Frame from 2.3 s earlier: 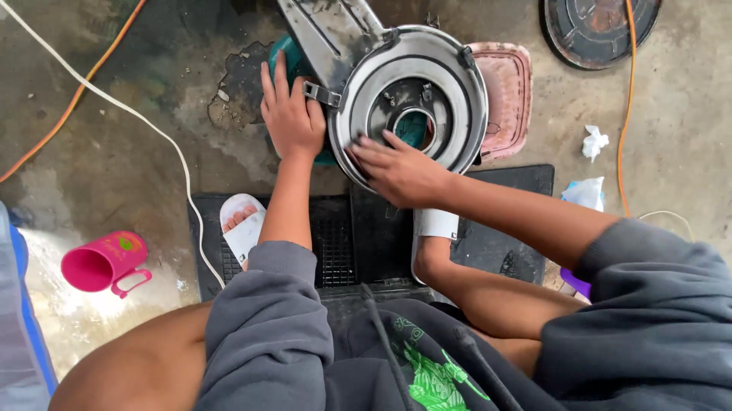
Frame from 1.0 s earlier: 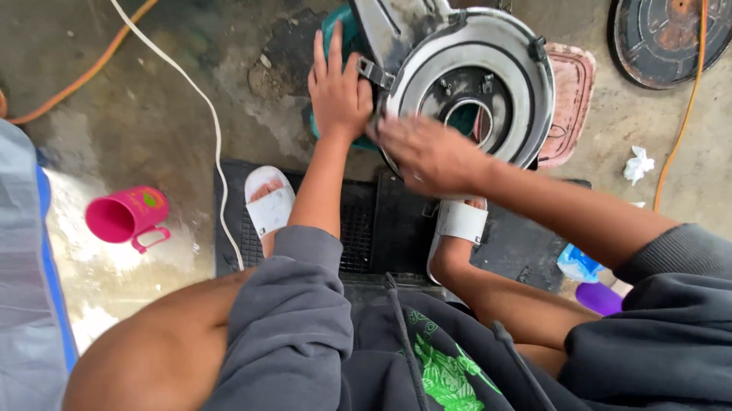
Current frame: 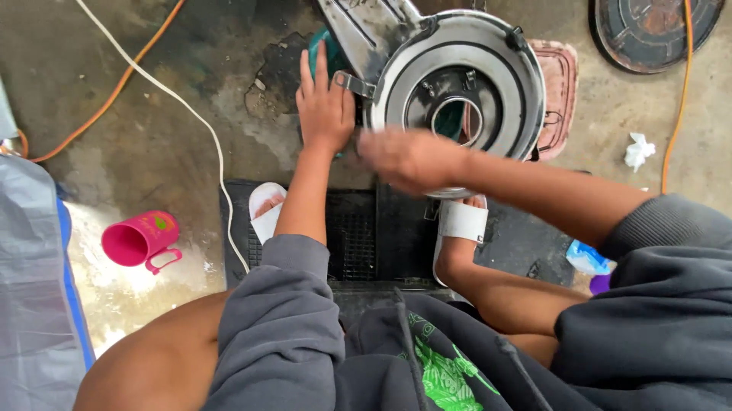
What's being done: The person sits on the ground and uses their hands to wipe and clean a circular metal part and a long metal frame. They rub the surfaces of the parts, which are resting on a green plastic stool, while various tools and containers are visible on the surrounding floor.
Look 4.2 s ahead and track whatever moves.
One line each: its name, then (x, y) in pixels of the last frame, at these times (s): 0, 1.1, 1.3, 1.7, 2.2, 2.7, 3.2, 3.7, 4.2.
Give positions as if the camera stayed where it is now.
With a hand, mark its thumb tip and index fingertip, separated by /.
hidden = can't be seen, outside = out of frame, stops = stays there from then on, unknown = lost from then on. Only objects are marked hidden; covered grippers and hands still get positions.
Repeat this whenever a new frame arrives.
small dark piece of sandpaper: (361, 146) (477, 160) (502, 131) (490, 153) (452, 176) (435, 175) (421, 169) (410, 170) (412, 172)
right hand: (386, 171)/(359, 154) (475, 192)/(474, 150) (483, 169)/(504, 132) (466, 190)/(487, 151) (466, 199)/(459, 196) (460, 193)/(437, 179) (453, 194)/(423, 177) (449, 197)/(414, 180) (461, 196)/(418, 176)

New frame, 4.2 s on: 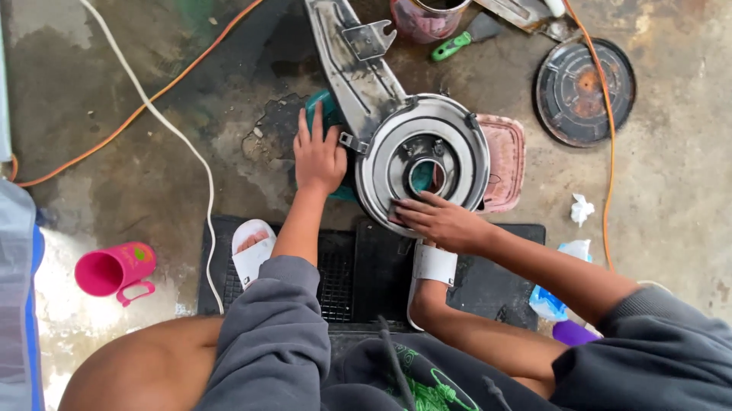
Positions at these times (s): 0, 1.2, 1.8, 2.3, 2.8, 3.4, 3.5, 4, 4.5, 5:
small dark piece of sandpaper: (395, 211) (364, 185) (373, 193) (382, 203) (390, 204) (389, 199) (377, 192) (387, 201) (422, 203) (420, 208)
left hand: (336, 144)/(339, 131) (327, 143)/(328, 129) (330, 145)/(333, 132) (334, 147)/(337, 132) (334, 143)/(336, 129) (332, 143)/(339, 128) (333, 141)/(336, 128) (340, 145)/(338, 123) (378, 147)/(354, 110) (374, 147)/(354, 115)
right hand: (438, 235)/(401, 214) (389, 214)/(365, 192) (398, 219)/(372, 198) (410, 230)/(385, 208) (412, 229)/(393, 207) (409, 223)/(389, 200) (403, 225)/(380, 197) (401, 237)/(390, 206) (412, 248)/(420, 208) (374, 231)/(417, 210)

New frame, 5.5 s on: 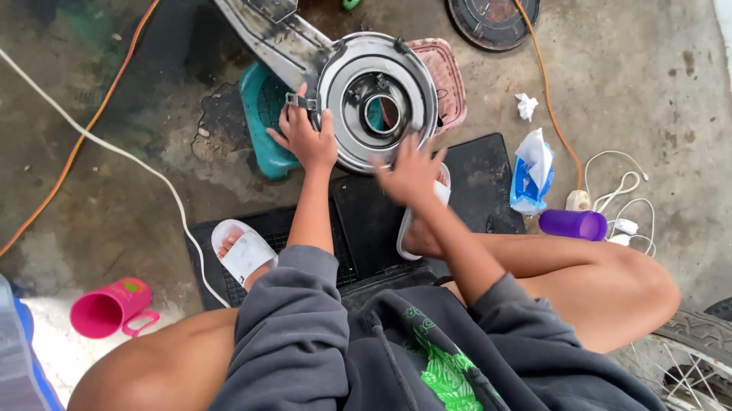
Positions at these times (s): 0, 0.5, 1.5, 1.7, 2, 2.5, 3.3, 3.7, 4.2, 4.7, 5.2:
small dark piece of sandpaper: (409, 138) (401, 145) (408, 143) (409, 144) (413, 142) (412, 141) (371, 167) (403, 157) (404, 157) (389, 163) (372, 163)
right hand: (372, 162)/(407, 139) (357, 174)/(399, 141) (362, 176)/(401, 143) (360, 172)/(403, 143) (370, 171)/(408, 140) (393, 180)/(415, 147) (354, 195)/(374, 165) (396, 170)/(409, 156) (391, 181)/(406, 157) (378, 194)/(397, 168) (373, 208)/(379, 164)

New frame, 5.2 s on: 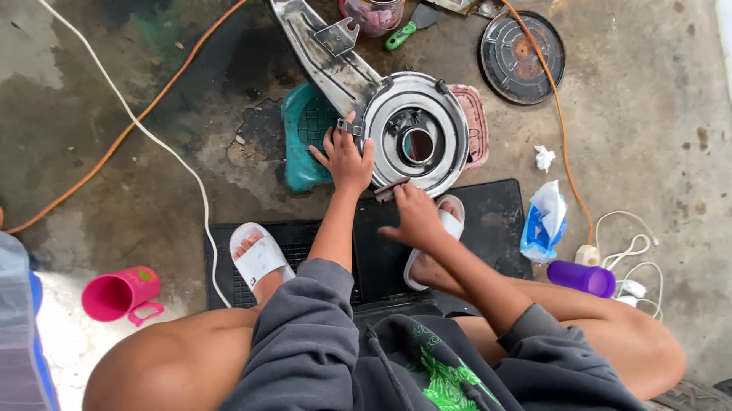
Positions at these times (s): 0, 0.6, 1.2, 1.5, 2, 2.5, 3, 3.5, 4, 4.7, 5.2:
small dark piece of sandpaper: (390, 190) (413, 192) (423, 191) (417, 188) (423, 191) (417, 188) (417, 186) (417, 184) (435, 174) stops
right hand: (386, 233)/(397, 192) (400, 215)/(421, 198) (389, 221)/(422, 202) (397, 207)/(426, 194) (407, 201)/(435, 196) (392, 197)/(424, 198) (381, 203)/(413, 194) (378, 204)/(419, 187) (401, 186)/(436, 179) (387, 203)/(426, 184) (400, 197)/(434, 179)

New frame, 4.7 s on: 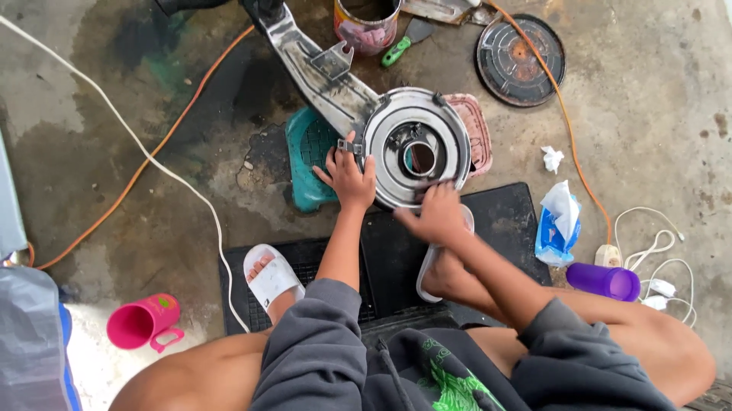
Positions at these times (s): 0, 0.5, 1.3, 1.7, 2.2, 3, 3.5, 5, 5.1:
small dark piece of sandpaper: (432, 187) (434, 183) (432, 189) (439, 181) (428, 192) (443, 179) (432, 193) (448, 174) (446, 178)
right hand: (393, 212)/(430, 190) (405, 204)/(437, 183) (400, 213)/(432, 194) (409, 200)/(442, 181) (396, 218)/(432, 192) (411, 193)/(443, 186) (392, 223)/(433, 193) (412, 198)/(448, 173) (404, 209)/(441, 180)

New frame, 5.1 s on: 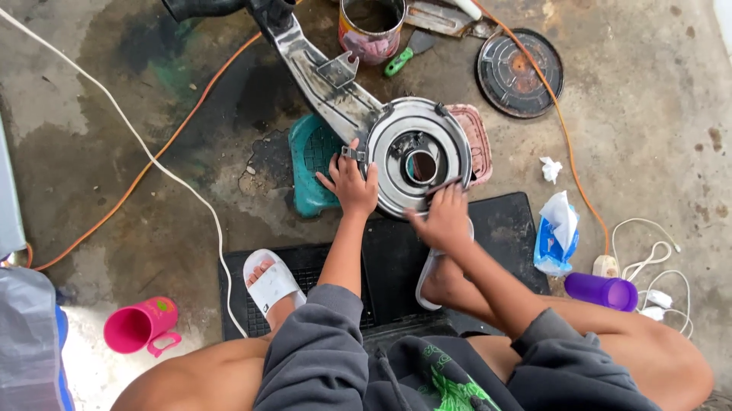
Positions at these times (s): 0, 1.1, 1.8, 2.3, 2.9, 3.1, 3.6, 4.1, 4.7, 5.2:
small dark piece of sandpaper: (444, 186) (437, 198) (442, 197) (443, 195) (442, 190) (464, 170) (415, 206) (399, 209) (414, 212) (440, 208)
right hand: (403, 216)/(439, 188) (399, 226)/(435, 197) (406, 215)/(441, 195) (404, 219)/(443, 197) (401, 216)/(443, 193) (415, 197)/(454, 180) (381, 235)/(411, 215) (398, 235)/(404, 216) (422, 231)/(420, 213) (429, 238)/(433, 209)

